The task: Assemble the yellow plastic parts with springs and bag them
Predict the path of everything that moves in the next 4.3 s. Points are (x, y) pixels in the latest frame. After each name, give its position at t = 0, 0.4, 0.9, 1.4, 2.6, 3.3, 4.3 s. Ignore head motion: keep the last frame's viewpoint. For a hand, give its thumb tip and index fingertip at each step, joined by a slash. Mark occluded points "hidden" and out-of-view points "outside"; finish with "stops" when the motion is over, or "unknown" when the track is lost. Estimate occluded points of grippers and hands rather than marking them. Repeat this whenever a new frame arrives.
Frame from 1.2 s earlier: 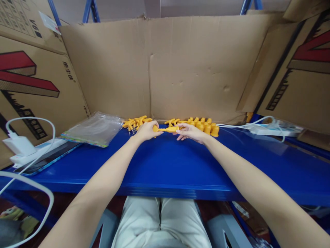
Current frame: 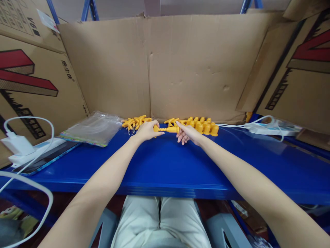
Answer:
yellow T-handle and sleeve assembly: (168, 130) (168, 129) (167, 129) (173, 114) (164, 125) stops
left hand: (163, 133)/(158, 129) (163, 133)/(158, 129) (162, 133)/(157, 129) (157, 126)/(156, 120) (155, 131)/(155, 132) (156, 133)/(156, 134) unknown
right hand: (176, 120)/(176, 134) (176, 120)/(175, 134) (174, 125)/(171, 127) (178, 114)/(180, 112) (165, 127)/(160, 126) (195, 125)/(194, 120) (196, 132)/(197, 128)

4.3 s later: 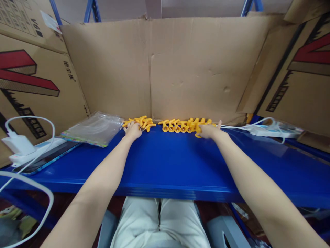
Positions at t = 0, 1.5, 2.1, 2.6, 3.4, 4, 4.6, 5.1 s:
yellow T-handle with metal spiral: hidden (152, 134) (154, 132) (159, 132) stops
yellow flared plastic sleeve: (199, 133) (193, 134) (190, 134) (186, 134) (182, 129) stops
right hand: (196, 133)/(198, 129) (191, 135)/(192, 130) (189, 134)/(189, 130) (183, 136)/(185, 135) (182, 133)/(180, 130) (183, 130)/(178, 127) (184, 130)/(177, 126) (180, 132)/(175, 128)

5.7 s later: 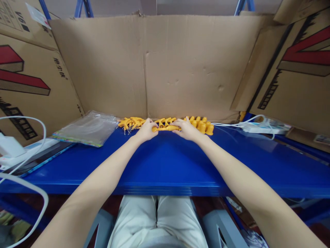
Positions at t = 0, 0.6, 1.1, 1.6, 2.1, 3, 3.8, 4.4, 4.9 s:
right hand: (173, 131)/(168, 126) (173, 130)/(168, 125) (175, 130)/(169, 125) (173, 132)/(169, 121) (172, 122)/(176, 130) (173, 121)/(175, 133) (174, 120)/(176, 133) (173, 131)/(171, 120) (173, 127)/(171, 123)

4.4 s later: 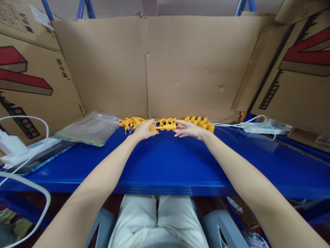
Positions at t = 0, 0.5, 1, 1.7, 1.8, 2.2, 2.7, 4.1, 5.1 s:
yellow T-handle with metal spiral: (155, 127) (155, 128) (155, 128) (155, 128) (155, 128) (155, 128) (156, 128) (180, 118) (180, 120)
yellow flared plastic sleeve: (171, 127) (171, 127) (171, 128) (170, 128) (170, 128) (171, 127) (170, 127) (186, 124) (186, 125)
right hand: (174, 131)/(171, 120) (174, 127)/(171, 123) (174, 123)/(174, 130) (172, 122)/(174, 132) (172, 121)/(174, 132) (177, 117)/(174, 131) (174, 128)/(173, 127) (187, 126)/(180, 121) (187, 127)/(182, 117)

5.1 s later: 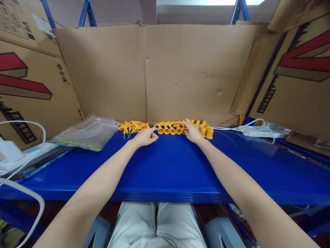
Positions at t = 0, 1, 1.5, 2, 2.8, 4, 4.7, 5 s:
yellow T-handle with metal spiral: hidden hidden (152, 135) (152, 134) (145, 122) (155, 132) stops
yellow flared plastic sleeve: hidden (194, 130) (194, 130) (189, 136) (177, 135) (172, 131) stops
left hand: (157, 137)/(159, 131) (157, 137)/(157, 138) (151, 136)/(153, 135) (149, 138)/(153, 132) (150, 122)/(146, 117) (160, 132)/(160, 130) (153, 137)/(154, 132) (155, 137)/(156, 131)
right hand: (186, 131)/(181, 121) (191, 129)/(188, 127) (194, 127)/(193, 127) (190, 132)/(189, 132) (176, 135)/(176, 131) (173, 134)/(169, 129) (172, 133)/(173, 129) (174, 123)/(176, 136)

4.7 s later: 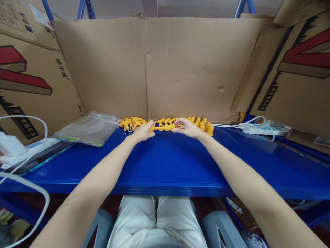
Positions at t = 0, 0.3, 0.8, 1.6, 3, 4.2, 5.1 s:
left hand: (153, 134)/(154, 128) (155, 133)/(156, 128) (155, 132)/(156, 126) (157, 134)/(157, 128) (162, 132)/(157, 131) (161, 133)/(157, 130) (162, 132)/(159, 123)
right hand: (173, 129)/(173, 125) (174, 120)/(177, 133) (173, 122)/(176, 129) (169, 132)/(167, 128) (169, 132)/(170, 126) (167, 129)/(172, 132) (173, 124)/(173, 124)

